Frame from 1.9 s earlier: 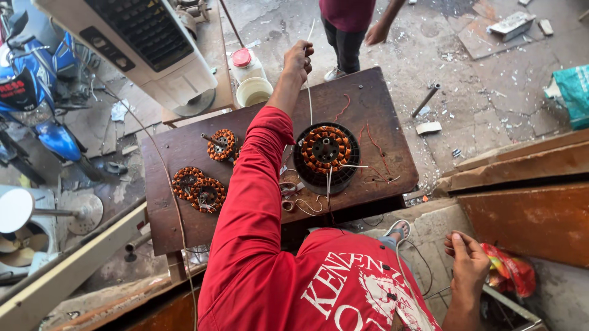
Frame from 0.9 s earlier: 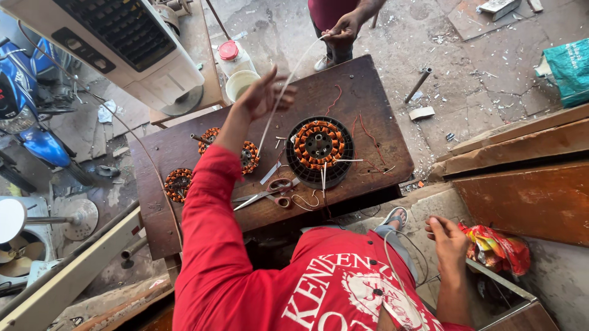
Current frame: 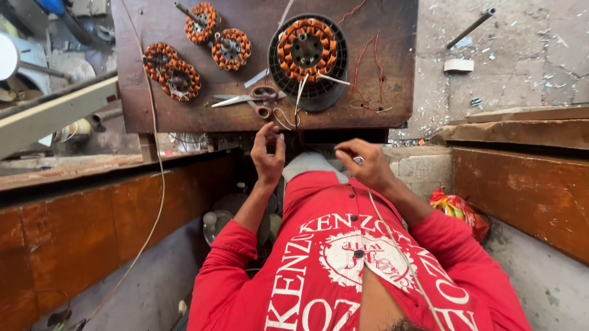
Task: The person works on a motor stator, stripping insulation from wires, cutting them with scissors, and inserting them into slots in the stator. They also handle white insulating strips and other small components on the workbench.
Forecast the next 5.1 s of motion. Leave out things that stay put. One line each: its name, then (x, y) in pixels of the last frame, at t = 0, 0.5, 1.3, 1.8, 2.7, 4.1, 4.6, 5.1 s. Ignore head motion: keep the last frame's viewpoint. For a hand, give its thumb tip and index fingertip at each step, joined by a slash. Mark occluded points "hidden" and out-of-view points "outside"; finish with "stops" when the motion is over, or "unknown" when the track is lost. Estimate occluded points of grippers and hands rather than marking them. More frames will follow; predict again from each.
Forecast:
copper-wound stator with white-sleeved leads: (306, 50) (318, 48) (316, 40) (317, 32) (302, 24) (301, 10) (315, 4) (315, 4)
left hand: (281, 136)/(271, 123) (318, 87)/(320, 67) (311, 59)/(312, 46) (319, 59)/(320, 47) (298, 51)/(308, 40) (297, 52)/(307, 44) (311, 87)/(305, 54) (310, 91)/(306, 70)
right hand: (341, 153)/(341, 146) (329, 84)/(331, 70) (326, 71)/(334, 58) (343, 52)/(353, 35) (343, 100)/(360, 109) (349, 52)/(370, 26) (343, 88)/(351, 75) (340, 73)/(344, 57)

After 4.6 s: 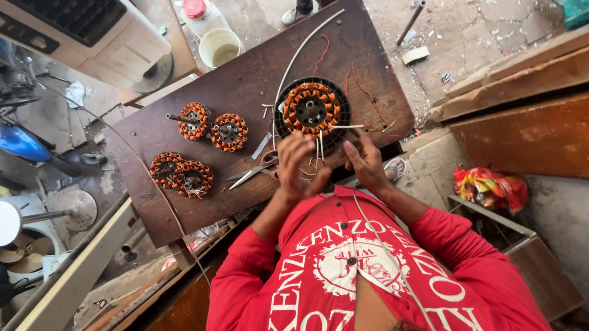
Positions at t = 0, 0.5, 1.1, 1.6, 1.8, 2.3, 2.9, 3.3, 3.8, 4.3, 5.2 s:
copper-wound stator with white-sleeved leads: (311, 109) (311, 109) (315, 120) (314, 119) (309, 117) (309, 106) (298, 106) (300, 103) (302, 105) stops
left hand: (326, 164)/(311, 142) (323, 164)/(315, 152) (317, 146)/(314, 140) (317, 148)/(319, 137) (319, 140)/(321, 134) (314, 139)/(326, 130) (315, 137)/(321, 132) (318, 134)/(322, 129) (314, 130)/(319, 124) stops
right hand: (347, 146)/(348, 130) (343, 140)/(342, 127) (340, 133)/(337, 123) (335, 135)/(332, 128) (337, 135)/(333, 125) (338, 131)/(333, 123) (333, 129)/(331, 127) (336, 129)/(329, 123) (328, 139)/(323, 125) (326, 135)/(326, 126) (323, 129)/(329, 125)

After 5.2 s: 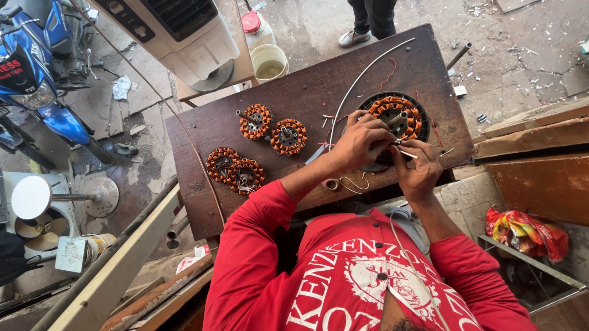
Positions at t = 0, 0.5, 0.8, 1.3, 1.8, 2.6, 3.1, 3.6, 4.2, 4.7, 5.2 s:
scissors with reddish handles: (325, 180) (325, 180) (325, 180) (325, 180) (325, 180) (325, 180) (325, 180) (325, 180) (325, 180) (317, 194) (346, 210)
copper-wound stator with white-sleeved leads: (394, 121) (392, 121) (391, 121) (392, 120) (389, 121) (390, 125) (388, 123) (397, 134) (360, 137) stops
flat white insulating strip: (316, 154) (316, 154) (316, 154) (316, 154) (316, 154) (316, 154) (316, 154) (316, 154) (316, 154) (305, 166) (301, 165)
left hand: (387, 147)/(392, 140) (386, 146)/(391, 141) (384, 146)/(390, 137) (384, 153)/(387, 132) (375, 149)/(385, 140) (377, 150)/(387, 142) (365, 180)/(374, 172) (375, 149)/(384, 141) (279, 169)/(278, 169) (299, 175)/(295, 173) (297, 176)/(291, 174)
right hand: (393, 148)/(400, 145) (394, 152)/(397, 145) (395, 152)/(398, 139) (393, 154)/(391, 132) (395, 148)/(410, 142) (396, 149)/(403, 135) (395, 149)/(396, 139) (397, 152)/(395, 139) (323, 199)/(316, 190) (317, 197)/(305, 182) (351, 225)/(346, 206)

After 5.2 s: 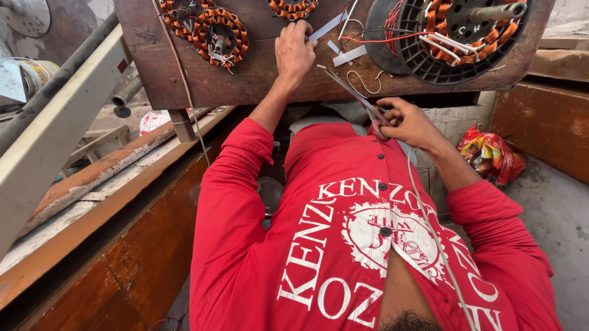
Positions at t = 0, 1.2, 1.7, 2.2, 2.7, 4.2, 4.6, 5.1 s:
scissors with reddish handles: (361, 99) (365, 95) (360, 86) (355, 81) (351, 86) (339, 74) (339, 69) (338, 69)
flat white insulating strip: (328, 27) (335, 33) (337, 38) (341, 33) (337, 32) (328, 31) (333, 33) (333, 33)
left hand: (314, 42)/(308, 36) (322, 50)/(317, 46) (323, 50)/(320, 48) (324, 49)/(327, 36) (325, 45)/(322, 42) (316, 37)/(314, 29) (321, 37)/(319, 30) (320, 39)/(318, 32)
right hand: (379, 130)/(377, 103) (370, 126)/(366, 101) (370, 107)/(362, 93) (367, 93)/(360, 92) (362, 105)/(356, 87) (343, 96)/(338, 77) (344, 83)/(336, 68) (343, 87)/(337, 71)

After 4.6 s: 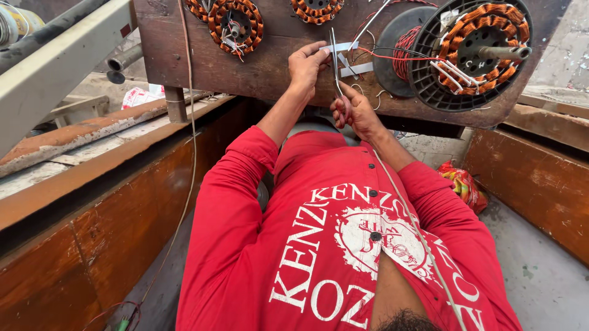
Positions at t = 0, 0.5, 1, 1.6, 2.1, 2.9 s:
scissors with reddish handles: (338, 83) (338, 82) (352, 87) (349, 82) (351, 77) (422, 83)
flat white insulating strip: (340, 48) (340, 47) (334, 57) (340, 50) (340, 44) (412, 74)
left hand: (327, 49)/(327, 42) (326, 50)/(326, 44) (323, 51)/(323, 39) (332, 51)/(335, 40) (332, 54)/(334, 40) (443, 115)/(445, 109)
right hand: (342, 96)/(336, 81) (342, 100)/(337, 84) (351, 105)/(360, 76) (344, 123)/(355, 79) (353, 116)/(359, 81) outside

